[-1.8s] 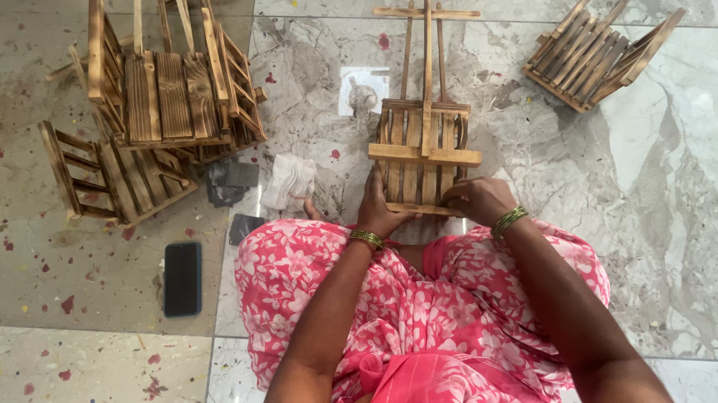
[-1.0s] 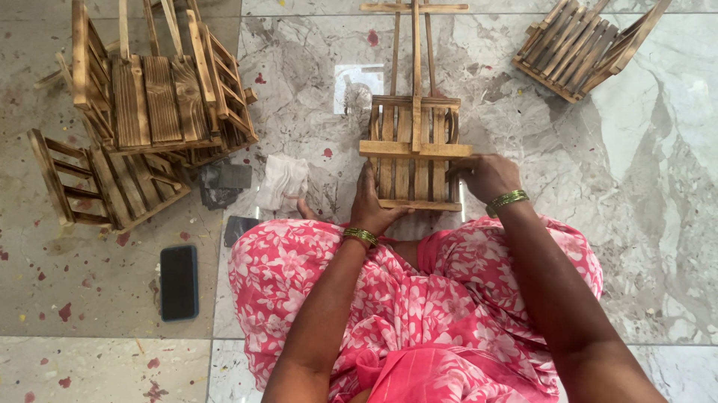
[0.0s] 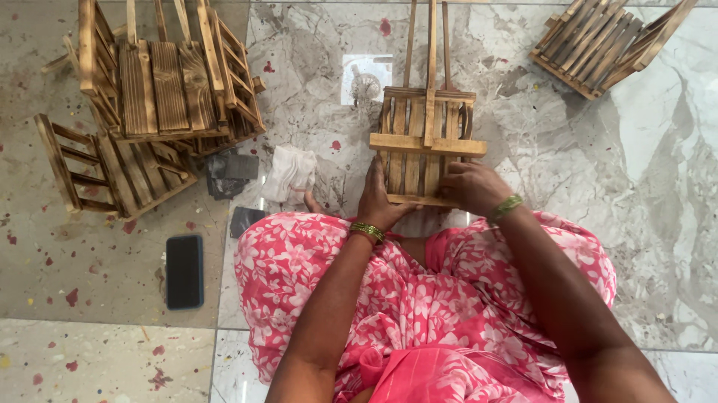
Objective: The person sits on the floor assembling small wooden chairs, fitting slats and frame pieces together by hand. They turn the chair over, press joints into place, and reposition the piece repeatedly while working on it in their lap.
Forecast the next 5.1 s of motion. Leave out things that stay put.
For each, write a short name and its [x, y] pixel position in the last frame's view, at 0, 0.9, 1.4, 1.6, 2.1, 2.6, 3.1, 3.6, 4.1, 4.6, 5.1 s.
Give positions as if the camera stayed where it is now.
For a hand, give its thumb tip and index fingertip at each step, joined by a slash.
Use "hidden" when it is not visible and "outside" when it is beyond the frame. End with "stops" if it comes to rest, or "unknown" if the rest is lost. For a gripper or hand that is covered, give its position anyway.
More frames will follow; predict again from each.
slatted wooden toy cart: [426, 141] [428, 141] [429, 141] [429, 140] [431, 141] [431, 140] [439, 143] stops
left hand: [420, 207]/[375, 155] [421, 208]/[377, 156] [422, 206]/[377, 155] [421, 208]/[376, 157] [422, 207]/[378, 155] [423, 206]/[380, 154] [427, 214]/[392, 170] [424, 211]/[395, 174] [425, 215]/[384, 164] [429, 221]/[396, 166] [429, 218]/[396, 164]
right hand: [436, 191]/[437, 190] [449, 193]/[448, 190] [435, 195]/[436, 191] [415, 194]/[414, 188] [416, 193]/[412, 188] [442, 188]/[437, 187] [431, 189]/[430, 186] [420, 184]/[416, 183] [413, 187]/[411, 189] [417, 191]/[415, 189] [422, 196]/[419, 192]

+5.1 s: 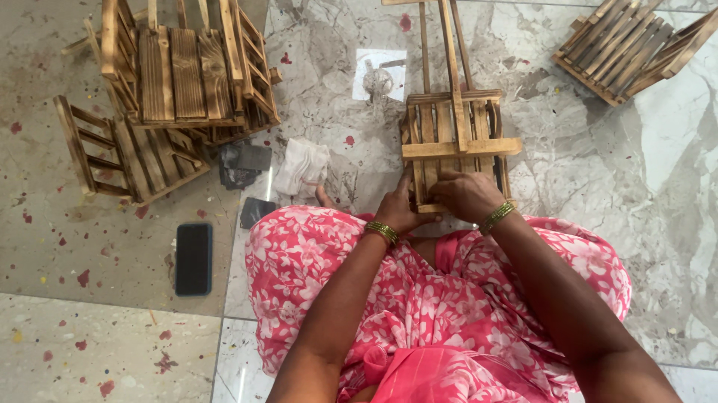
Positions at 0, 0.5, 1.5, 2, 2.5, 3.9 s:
right hand: [432, 196]/[430, 192] [435, 195]/[432, 191] [440, 186]/[438, 179] [421, 173]/[418, 168] [419, 176]/[421, 176] [424, 192]/[422, 190]

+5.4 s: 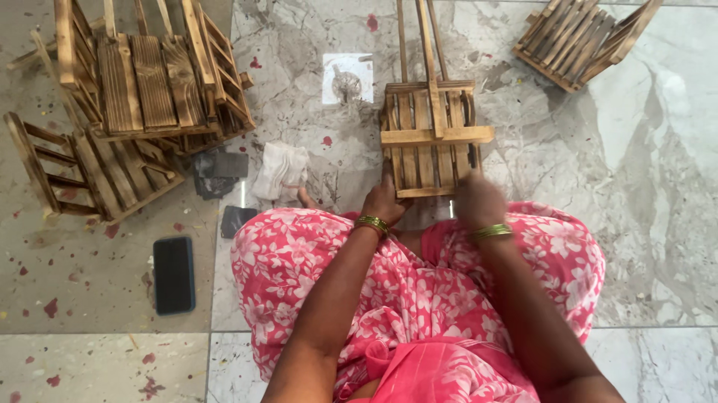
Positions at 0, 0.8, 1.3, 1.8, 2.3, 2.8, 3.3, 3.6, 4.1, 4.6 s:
small dark sandpaper piece: hidden [459, 185] [442, 188] [439, 188] hidden hidden hidden [495, 176] [509, 154] [532, 147]
left hand: [418, 198]/[388, 157] [405, 197]/[386, 166] [412, 196]/[385, 156] [409, 198]/[386, 156] [407, 198]/[382, 156] [401, 199]/[380, 156] [402, 197]/[375, 157] [403, 195]/[379, 167] [401, 179]/[400, 161] [425, 173]/[420, 163]
right hand: [461, 182]/[467, 181] [454, 184]/[458, 186] [439, 187]/[439, 188] [436, 188]/[440, 189] [466, 182]/[474, 185] [425, 186]/[431, 185] [411, 190]/[417, 189] [494, 176]/[502, 173] [508, 149]/[512, 149] [539, 149]/[544, 152]

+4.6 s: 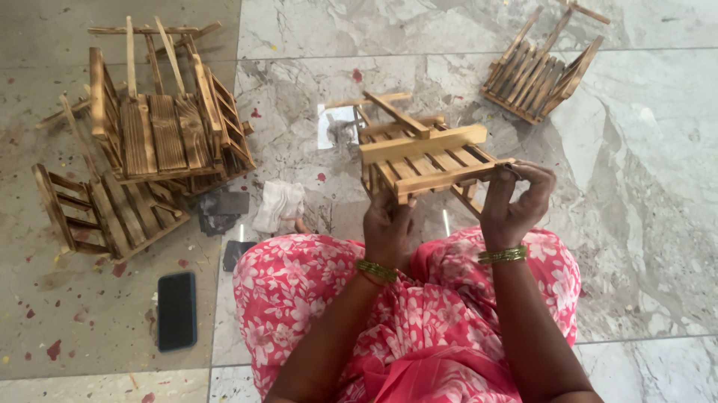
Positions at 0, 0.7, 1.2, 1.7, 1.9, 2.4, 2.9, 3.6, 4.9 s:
slatted wooden toy cart: [420, 154] [424, 147] [424, 151] [419, 152] [418, 151] [418, 152] [418, 145] [412, 132] [408, 142]
small dark sandpaper piece: [504, 170] [424, 195] [427, 198] [448, 180] [480, 158] [476, 165] [444, 188] [472, 136] [438, 179]
left hand: [412, 200]/[407, 191] [374, 204]/[409, 217] [377, 211]/[411, 207] [377, 216]/[409, 228] [376, 221]/[409, 230] [378, 218]/[411, 227] [376, 211]/[409, 219] [381, 190]/[408, 198] [381, 204]/[407, 202]
right hand: [511, 171]/[515, 174] [425, 189]/[429, 196] [427, 193]/[424, 199] [445, 181]/[450, 193] [476, 154]/[477, 171] [475, 164]/[475, 182] [445, 187]/[445, 193] [466, 135]/[468, 142] [433, 181]/[435, 192]

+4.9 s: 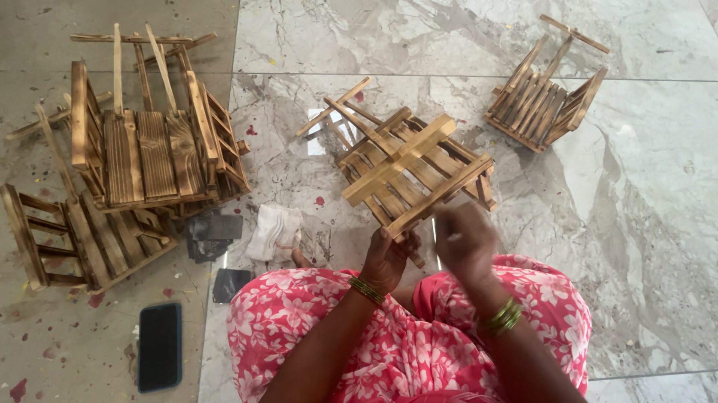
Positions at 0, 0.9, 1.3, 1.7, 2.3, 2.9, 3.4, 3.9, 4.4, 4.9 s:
slatted wooden toy cart: [411, 167] [411, 170] [413, 173] [406, 184] [386, 180] [375, 199] [404, 206] [401, 199] [391, 202] [389, 198]
small dark sandpaper piece: [442, 208] [408, 237] [443, 216] [490, 179] [448, 221] [439, 227] [455, 226] [465, 213] [436, 219] hidden
left hand: [381, 230]/[407, 228] [385, 230]/[407, 230] [392, 233]/[415, 230] [410, 225]/[412, 239] [418, 228]/[409, 225] [399, 234]/[387, 226] [388, 239]/[379, 210] [373, 228]/[368, 216] [358, 216]/[358, 205] [412, 249]/[387, 215]
right hand: [437, 209]/[439, 221] [415, 231]/[421, 244] [435, 204]/[436, 215] [485, 179]/[488, 182] [439, 223]/[435, 221] [447, 219]/[440, 224] [463, 217]/[456, 212] [467, 211]/[454, 205] [436, 221]/[431, 215] [421, 222]/[417, 215]

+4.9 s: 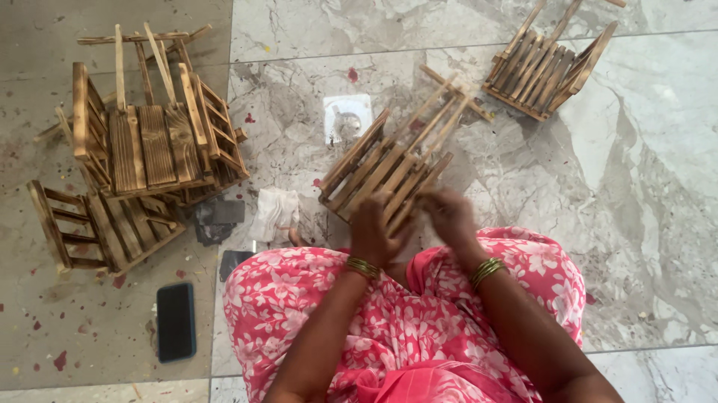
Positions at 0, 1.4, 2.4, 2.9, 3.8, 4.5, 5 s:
slatted wooden toy cart: [388, 177] [377, 170] stops
small dark sandpaper piece: hidden [433, 165] [453, 152] [441, 160] [417, 182] [436, 172] [429, 179]
left hand: [414, 227]/[387, 194] [390, 210]/[379, 197] [376, 190]/[383, 198] [354, 183]/[378, 194] [354, 183]/[377, 195] [361, 187]/[379, 201] [362, 188]/[379, 202]
right hand: [424, 201]/[420, 194] [432, 161]/[428, 157] [454, 152]/[451, 143] [438, 163]/[430, 157] [420, 179]/[414, 172] [436, 169]/[429, 162] [430, 175]/[423, 169]

